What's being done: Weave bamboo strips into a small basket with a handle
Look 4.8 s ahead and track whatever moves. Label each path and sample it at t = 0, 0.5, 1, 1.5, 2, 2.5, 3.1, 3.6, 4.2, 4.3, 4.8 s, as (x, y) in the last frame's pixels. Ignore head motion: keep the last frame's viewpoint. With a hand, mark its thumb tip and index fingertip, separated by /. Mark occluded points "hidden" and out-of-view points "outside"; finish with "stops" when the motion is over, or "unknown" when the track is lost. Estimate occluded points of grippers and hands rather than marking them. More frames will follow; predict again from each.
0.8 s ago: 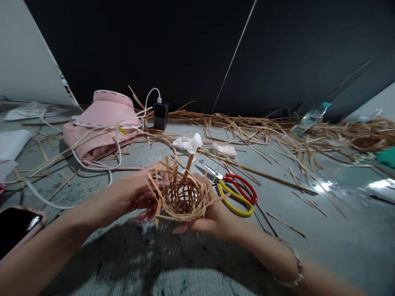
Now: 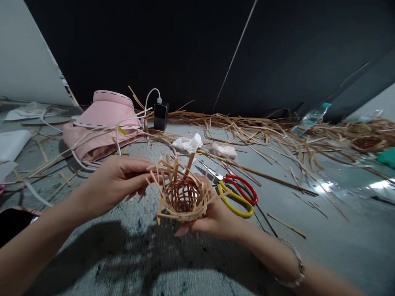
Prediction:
small woven bamboo basket: (183, 196) (183, 197) (180, 196) (179, 202) (178, 199) (171, 203) (172, 204) stops
left hand: (163, 175)/(166, 183) (159, 178)/(165, 185) (151, 172)/(161, 172) (157, 183)/(168, 188) (152, 165)/(163, 159) (163, 176)/(157, 167) (157, 172)/(155, 167) (141, 172)/(141, 180) (138, 177)/(135, 203) (137, 176)/(135, 201) (138, 177)/(129, 206)
right hand: (179, 237)/(180, 187) (179, 237)/(180, 188) (176, 240)/(179, 187) (178, 250)/(180, 192) (177, 241)/(177, 190) (171, 241)/(172, 187) (171, 242)/(172, 189) (172, 245)/(171, 185) (172, 245)/(171, 186) (172, 245)/(171, 186) (171, 240)/(174, 188)

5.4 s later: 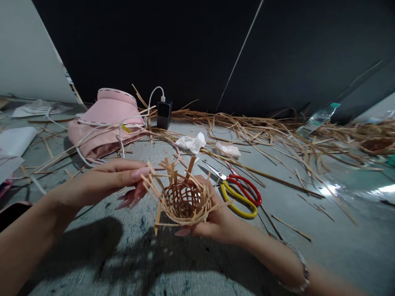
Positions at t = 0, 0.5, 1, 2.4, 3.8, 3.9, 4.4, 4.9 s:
small woven bamboo basket: (185, 200) (185, 198) (184, 199) (198, 171) (203, 171) stops
left hand: (148, 172)/(145, 194) (160, 161)/(159, 150) (158, 167)/(153, 162) (193, 194)/(187, 162) (187, 192)/(186, 173) (187, 191)/(187, 176) stops
right hand: (179, 237)/(182, 186) (178, 239)/(184, 187) (178, 239)/(183, 188) (200, 177)/(196, 163) (201, 177)/(198, 158) stops

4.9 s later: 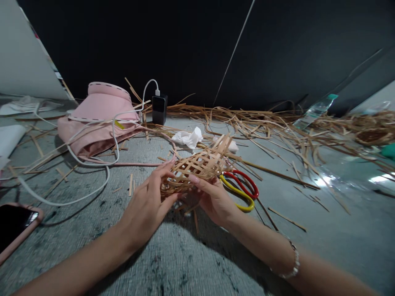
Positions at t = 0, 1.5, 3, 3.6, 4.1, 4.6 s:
small woven bamboo basket: (193, 170) (191, 173) (187, 172) (190, 191) (201, 210) (206, 209)
left hand: (176, 190)/(175, 173) (176, 192)/(181, 171) (176, 185)/(172, 162) (160, 176)/(165, 167) (172, 198)/(185, 182) (172, 198)/(188, 185)
right hand: (190, 175)/(188, 155) (180, 190)/(181, 168) (183, 186)/(184, 166) (179, 206)/(174, 169) (189, 229)/(179, 186) (197, 222)/(184, 193)

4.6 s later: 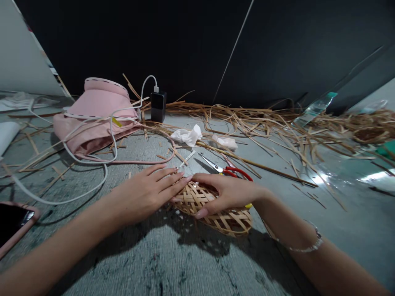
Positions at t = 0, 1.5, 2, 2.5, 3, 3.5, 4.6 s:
small woven bamboo basket: (207, 206) (200, 198) (199, 201) (199, 201) (191, 187) (183, 172) (178, 177)
left hand: (171, 195)/(188, 181) (173, 187)/(174, 173) (174, 186)/(172, 180) (175, 185)/(170, 184) (162, 174)/(160, 170) (184, 196)/(182, 178) (186, 201)/(185, 187)
right hand: (198, 219)/(184, 189) (187, 195)/(177, 167) (188, 205)/(180, 166) (187, 206)/(180, 166) (194, 169)/(182, 162) (188, 175)/(181, 156) (185, 177)/(178, 160)

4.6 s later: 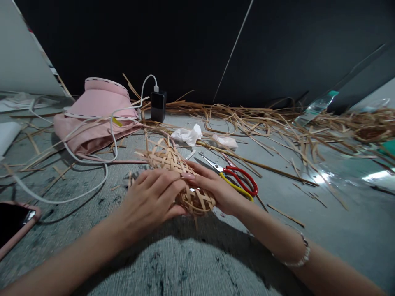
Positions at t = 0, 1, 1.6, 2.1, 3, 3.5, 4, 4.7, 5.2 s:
small woven bamboo basket: (178, 178) (174, 181) (173, 182) (173, 181) (169, 182) (169, 182) (174, 182) stops
left hand: (185, 201)/(184, 187) (170, 190)/(179, 172) (168, 188)/(176, 165) (172, 189)/(175, 163) (167, 190)/(171, 171) (168, 190)/(175, 173) (169, 187)/(165, 175) (169, 184)/(165, 179) (172, 183)/(167, 173)
right hand: (184, 177)/(178, 160) (179, 197)/(188, 175) (176, 199)/(186, 179) (178, 198)/(188, 177) (181, 192)/(183, 180) (181, 192)/(186, 184) (181, 197)/(183, 175) (180, 195)/(182, 176) (181, 192)/(183, 174)

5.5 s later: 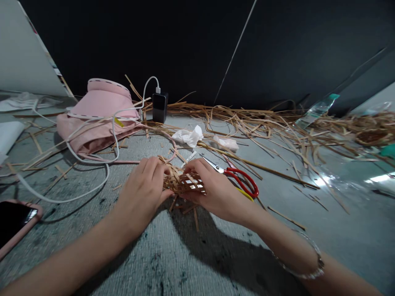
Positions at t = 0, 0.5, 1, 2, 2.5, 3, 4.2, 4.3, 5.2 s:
left hand: (171, 187)/(168, 176) (169, 186)/(168, 180) (167, 189)/(165, 171) (163, 180)/(167, 174) (164, 182)/(164, 184) (161, 180)/(166, 180) (162, 190)/(162, 185) (162, 191)/(163, 188) (161, 189)/(163, 188)
right hand: (185, 192)/(185, 175) (183, 191)/(186, 181) (184, 195)/(181, 175) (182, 197)/(178, 179) (180, 197)/(175, 177) (181, 197)/(176, 175) (183, 200)/(183, 181) (183, 199)/(183, 180) (183, 195)/(179, 182)

